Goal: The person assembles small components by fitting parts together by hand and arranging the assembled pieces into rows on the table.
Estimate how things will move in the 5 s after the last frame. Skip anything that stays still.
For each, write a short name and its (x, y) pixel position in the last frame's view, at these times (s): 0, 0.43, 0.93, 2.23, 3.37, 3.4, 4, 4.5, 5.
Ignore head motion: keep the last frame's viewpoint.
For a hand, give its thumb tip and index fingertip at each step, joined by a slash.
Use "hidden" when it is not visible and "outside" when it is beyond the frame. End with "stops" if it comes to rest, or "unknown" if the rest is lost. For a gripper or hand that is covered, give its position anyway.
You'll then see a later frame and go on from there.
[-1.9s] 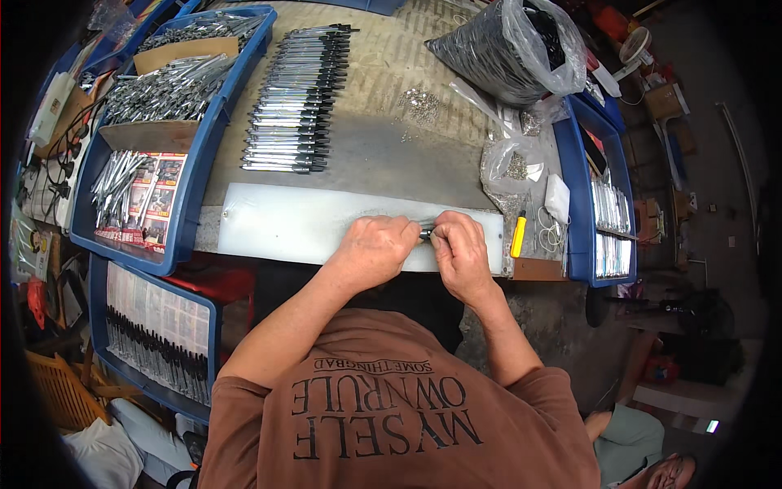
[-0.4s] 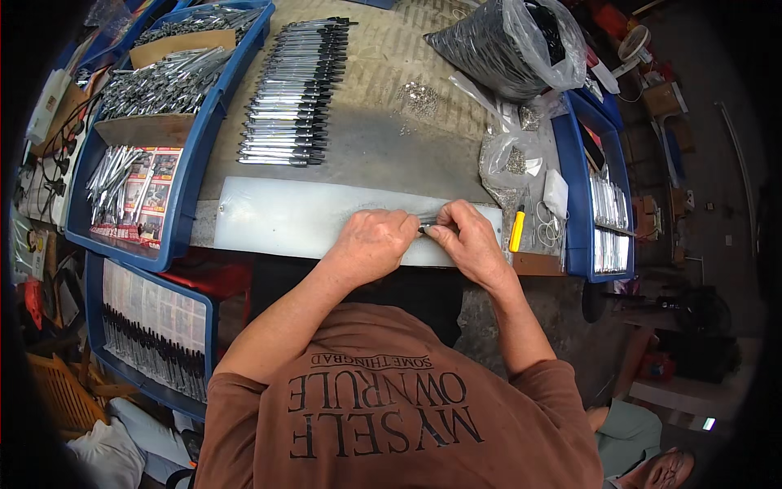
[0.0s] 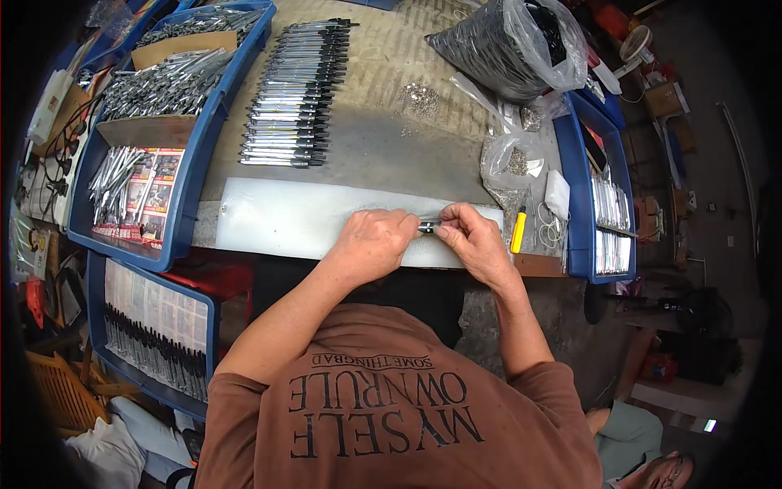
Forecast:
bunch of black-grip pens: (423, 226) (421, 232) (419, 235) (307, 89) hidden hidden hidden hidden hidden
clear pen barrels with metal tips: hidden hidden hidden hidden hidden hidden hidden (158, 184) (204, 168)
left hand: (416, 234)/(410, 225) (417, 238)/(410, 232) (412, 239)/(412, 234) (310, 93)/(315, 85) (281, 119)/(283, 92) (259, 119)/(257, 92) (157, 192)/(152, 188) (157, 189)/(153, 183) (210, 157)/(203, 156)
right hand: (437, 229)/(444, 218) (432, 227)/(425, 227) (432, 226)/(426, 233) (424, 229)/(427, 214) (423, 228)/(421, 215) (427, 227)/(424, 214) (430, 223)/(430, 210) stops

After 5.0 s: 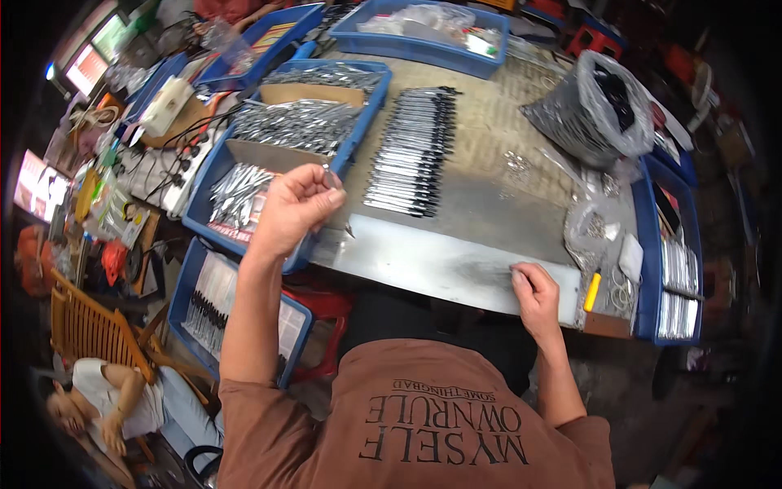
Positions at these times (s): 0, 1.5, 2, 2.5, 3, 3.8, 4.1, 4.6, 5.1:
clear pen barrels with metal tips: (337, 199) (481, 262) (475, 265) (470, 266) (480, 270) (514, 276) (514, 278) (511, 282) (509, 284)
thin silvery pen part: hidden hidden hidden hidden (660, 233) (519, 292) (517, 294) (511, 296) (508, 295)
left hand: (344, 193)/(337, 190) (483, 253)/(476, 259) (479, 255)/(473, 260) (473, 256)/(467, 262) (483, 257)/(476, 265) (517, 271)/(520, 271) (518, 273)/(520, 275) (517, 277)/(518, 279) (515, 277)/(514, 285)
right hand: (517, 273)/(517, 266) (663, 262)/(661, 259) (661, 267)/(660, 264) (660, 267)/(660, 263) (658, 255)/(658, 249) (518, 298)/(520, 286) (516, 297)/(517, 287) (512, 297)/(513, 295) (509, 297)/(510, 300)

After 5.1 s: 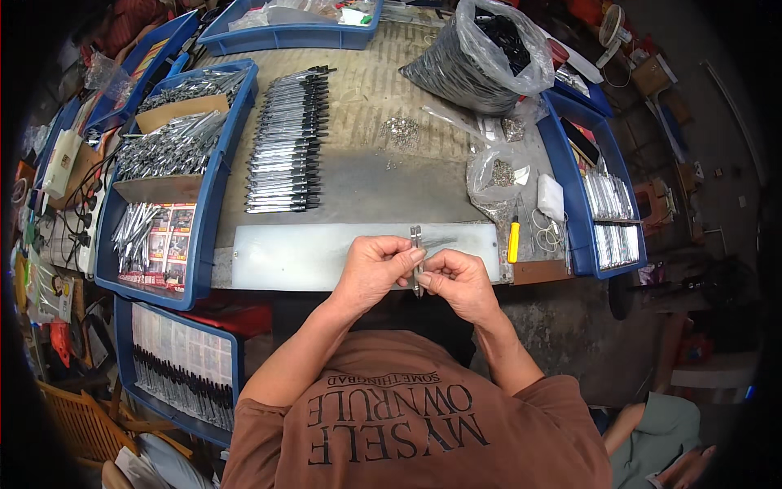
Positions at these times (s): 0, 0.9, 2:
clear pen barrels with metal tips: (417, 259) (417, 259) (407, 294)
left hand: (421, 251)/(422, 259) (423, 249)/(421, 259) (417, 290)/(404, 292)

